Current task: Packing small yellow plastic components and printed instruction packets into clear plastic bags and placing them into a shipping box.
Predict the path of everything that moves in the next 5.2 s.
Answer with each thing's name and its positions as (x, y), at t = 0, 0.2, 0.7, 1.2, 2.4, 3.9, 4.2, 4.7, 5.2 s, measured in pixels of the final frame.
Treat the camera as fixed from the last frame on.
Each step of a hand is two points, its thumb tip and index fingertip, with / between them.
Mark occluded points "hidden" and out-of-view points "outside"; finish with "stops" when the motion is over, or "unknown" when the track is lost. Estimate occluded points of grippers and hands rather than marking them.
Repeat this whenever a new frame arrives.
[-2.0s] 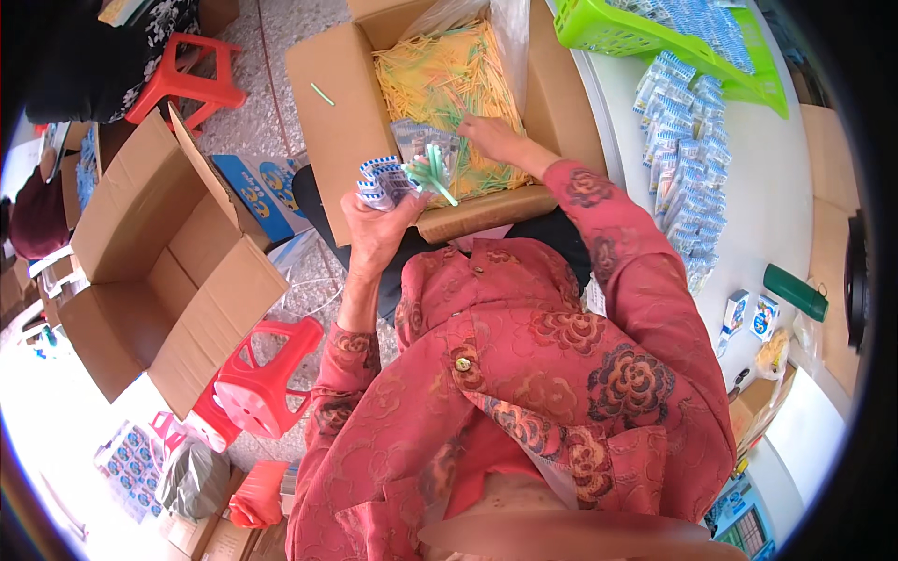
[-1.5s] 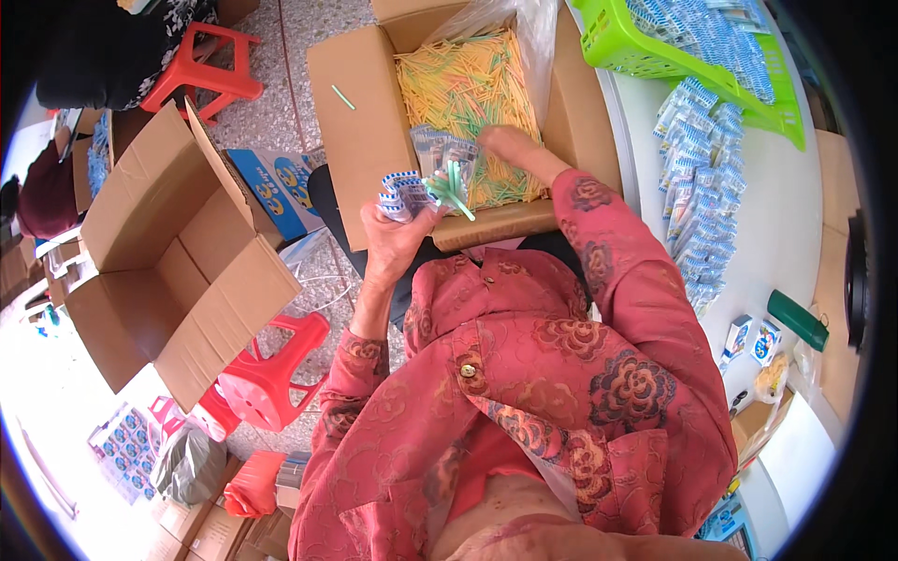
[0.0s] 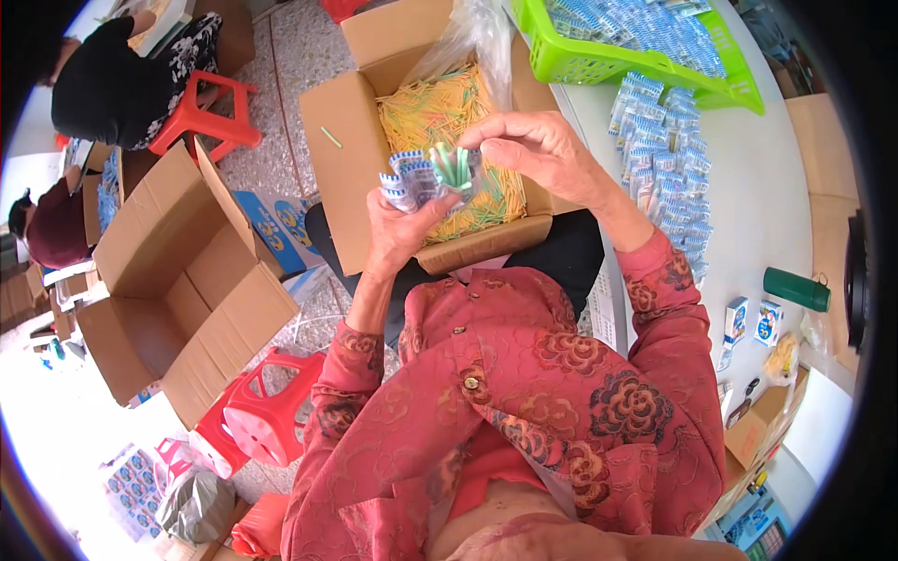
stack of blue-striped clear bags: (407, 182) (400, 189) (402, 175) (408, 157) (406, 157) (389, 179) (350, 185) (355, 194) (358, 191)
blue-striped clear bag: (456, 175) (452, 187) (484, 158) (511, 114) hidden outside hidden hidden hidden
blue-striped clear bag: hidden hidden hidden hidden hidden (428, 172) (395, 182) stops
bunch of green plastic sticks: (450, 167) (442, 171) (476, 172) (498, 134) hidden hidden hidden hidden hidden
left hand: (452, 199)/(446, 179) (450, 200)/(434, 168) (449, 176)/(438, 164) (446, 165)/(440, 157) (429, 148)/(433, 143) (432, 187)/(424, 174) (399, 188)/(383, 172) (397, 196)/(388, 184) (396, 191)/(388, 182)
right hand: (485, 157)/(460, 145) (476, 168)/(460, 157) (515, 150)/(506, 146) (511, 120)/(497, 105) outside (434, 168)/(421, 149) (454, 105)/(446, 87) (466, 147)/(466, 147) (437, 151)/(438, 142)

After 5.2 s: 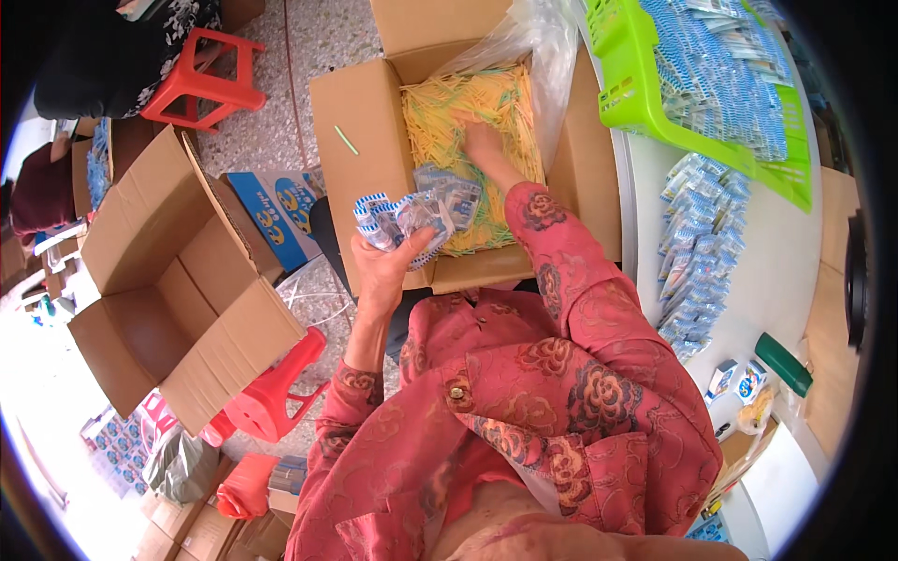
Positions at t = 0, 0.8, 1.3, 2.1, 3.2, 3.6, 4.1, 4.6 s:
stack of blue-striped clear bags: (380, 222) (382, 226) (396, 249) (416, 236) (434, 241) (432, 247) (435, 245) (448, 246)
blue-striped clear bag: (424, 223) (425, 229) (429, 259) (453, 250) (462, 251) (469, 276) stops
bunch of multicolored plastic sticks: hidden (491, 129) (492, 223) (510, 255) (516, 220) (524, 275) (532, 271) (518, 276)
left hand: (425, 229)/(415, 213) (430, 238)/(420, 216) (443, 263)/(435, 245) (458, 257)/(450, 235) (475, 266)/(468, 243) (480, 275)/(470, 247) (483, 275)/(476, 248) (489, 282)/(481, 257)
right hand: (464, 145)/(466, 134) (480, 141)/(487, 141) (493, 239)/(498, 232) (498, 278)/(486, 254) (506, 224)/(497, 212) (497, 270)/(498, 259) (504, 286)/(505, 282) (499, 296)/(502, 286)

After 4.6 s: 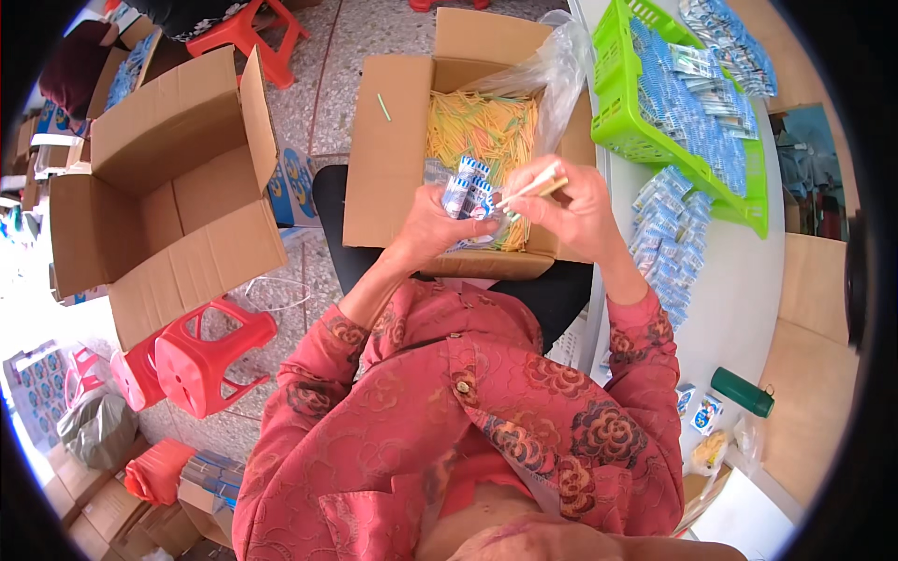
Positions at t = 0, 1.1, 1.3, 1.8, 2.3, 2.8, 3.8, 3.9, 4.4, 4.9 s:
stack of blue-striped clear bags: (463, 189) (463, 199) (466, 203) (454, 189) (447, 180) (437, 172) (442, 166) (440, 167) (439, 167) (405, 168)
blue-striped clear bag: (481, 210) (495, 221) (497, 223) (491, 207) (497, 198) (498, 186) (506, 169) (504, 168) (492, 167) (456, 159)
bunch of multicolored plastic sticks: (533, 188) (537, 176) (537, 178) (526, 172) (509, 166) (498, 160) (505, 186) (501, 186) (488, 186) (457, 173)
left hand: (493, 225)/(487, 207) (495, 233)/(493, 215) (498, 235)/(495, 217) (493, 220)/(490, 201) (493, 210)/(488, 185) (487, 198)/(478, 168) (482, 192)/(474, 164) (478, 192)/(471, 165) (477, 193)/(475, 174) (445, 186)/(438, 165)
right hand: (516, 205)/(519, 196) (517, 193)/(519, 180) (516, 196)/(518, 184) (533, 176)/(519, 159) (562, 151)/(505, 133) (556, 173)/(536, 140) (537, 157)/(528, 151) (522, 164)/(513, 153) (495, 175)/(484, 157) (489, 197)/(485, 192)

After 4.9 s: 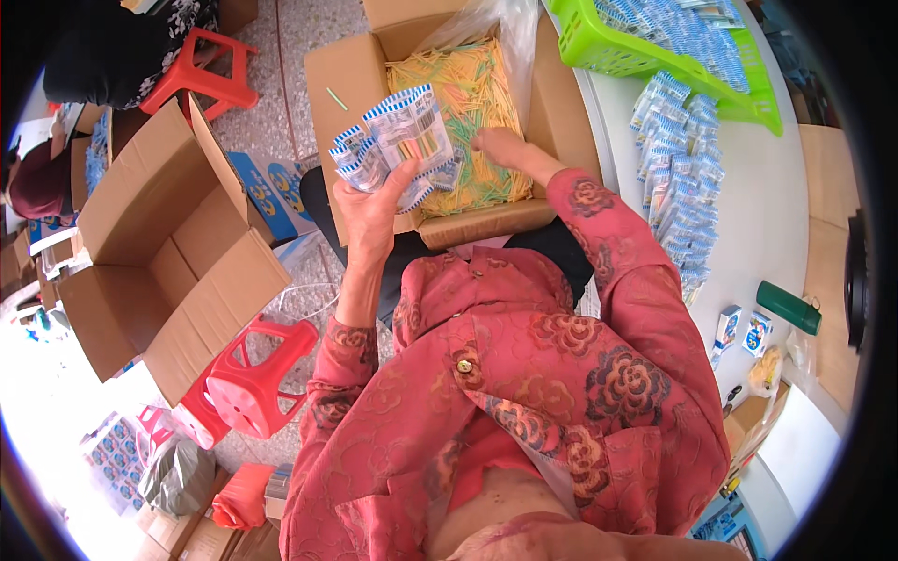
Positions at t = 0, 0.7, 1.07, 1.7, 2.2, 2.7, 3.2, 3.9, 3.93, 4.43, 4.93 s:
stack of blue-striped clear bags: (361, 160) (368, 166) (363, 168) (367, 176) (380, 168) (375, 165) (370, 159) (407, 162) (410, 161) (409, 170) (405, 156)
blue-striped clear bag: (411, 132) (419, 139) (415, 141) (422, 155) (435, 156) (432, 145) (433, 120) outside outside outside outside
bunch of multicolored plastic sticks: (417, 146) (423, 154) (418, 157) (420, 167) (435, 167) (434, 158) (436, 140) outside outside hidden hidden
single yellow plastic stick: hidden hidden (472, 107) (440, 52) (419, 109) hidden hidden hidden hidden hidden hidden
left hand: (408, 164)/(396, 144) (417, 171)/(407, 151) (413, 173)/(404, 152) (415, 178)/(407, 161) (426, 179)/(421, 162) (426, 175)/(415, 154) (414, 166)/(403, 144) (427, 164)/(423, 153) (429, 164)/(426, 154) (428, 172)/(424, 162) (432, 160)/(420, 144)
right hand: (480, 150)/(474, 146) (482, 148)/(481, 146) (469, 107)/(467, 110) (449, 38)/(438, 16) (429, 99)/(417, 99) (434, 111)/(419, 105) (444, 120)/(432, 107) outside outside outside outside

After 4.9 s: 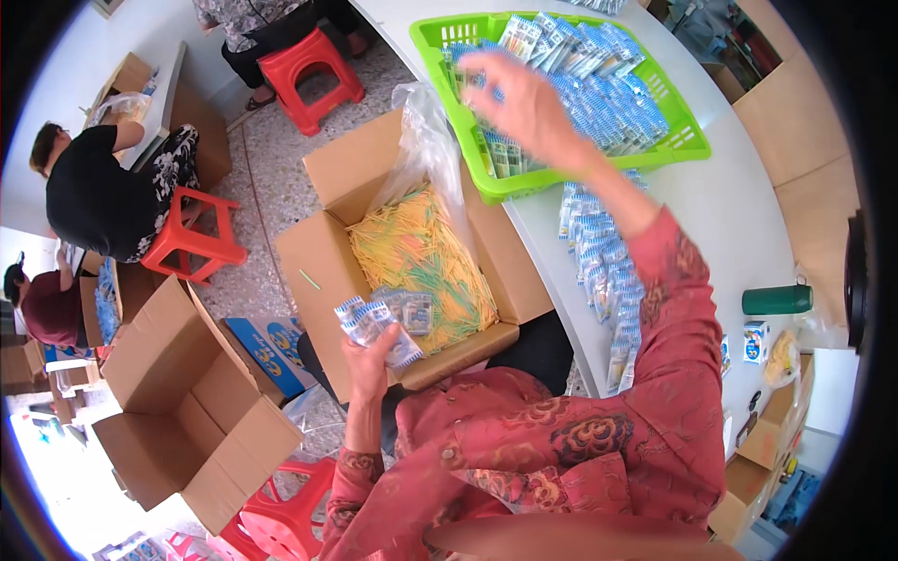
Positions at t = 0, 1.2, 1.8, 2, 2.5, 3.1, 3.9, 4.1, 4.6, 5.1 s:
stack of blue-striped clear bags: (373, 328) (377, 338) (372, 346) (373, 344) (341, 340) (350, 344) (356, 346) (358, 347) (361, 355) (368, 357)
blue-striped clear bag: hidden (410, 344) (402, 352) (404, 347) (370, 342) (378, 346) (383, 347) (385, 348) (390, 355) (398, 358)
bunch of yellow plastic sticks: hidden hidden hidden hidden hidden hidden hidden hidden (448, 311) (440, 278)
left hand: (395, 327)/(384, 315) (415, 346)/(407, 328) (408, 353)/(397, 337) (408, 352)/(395, 336) (368, 344)/(349, 327) (375, 349)/(355, 332) (383, 352)/(363, 334) (384, 353)/(365, 334) (389, 360)/(372, 340) (398, 366)/(386, 347)
right hand: (470, 100)/(471, 78) (418, 331)/(426, 320) (425, 339)/(409, 324) (430, 346)/(414, 334) (396, 264)/(398, 262) (463, 265)/(464, 265) (455, 265)/(455, 264) (458, 264)/(459, 261) (443, 317)/(446, 313) (432, 295)/(432, 290)

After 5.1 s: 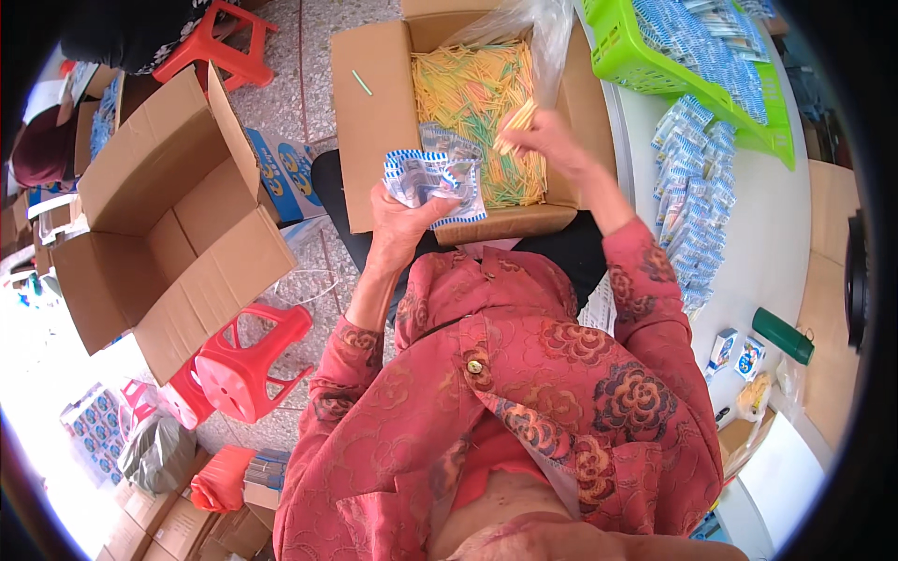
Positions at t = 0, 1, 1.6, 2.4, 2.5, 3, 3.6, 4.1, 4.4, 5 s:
stack of blue-striped clear bags: (417, 178) (435, 177) (447, 175) (458, 178) (457, 177) (457, 173) stops
blue-striped clear bag: (453, 189) (467, 192) (485, 202) (489, 215) (487, 212) (498, 190) stops
bunch of yellow plastic sticks: (516, 126) (511, 129) (530, 169) (555, 195) (546, 183) (516, 135) (519, 138) (520, 175) (513, 164) (514, 168)
left hand: (452, 198)/(443, 173) (468, 194)/(462, 178) (484, 200)/(473, 170) (495, 209)/(489, 180) (494, 207)/(487, 179) (494, 194)/(490, 169) (490, 188)/(484, 161) (488, 194)/(483, 166) stops
right hand: (502, 139)/(500, 137) (491, 143)/(490, 135) (501, 170)/(507, 153) (527, 207)/(527, 192) (520, 202)/(524, 184) (508, 154)/(493, 134) (523, 131)/(483, 121) (515, 150)/(483, 165) (528, 134)/(495, 141) (528, 163)/(532, 139)

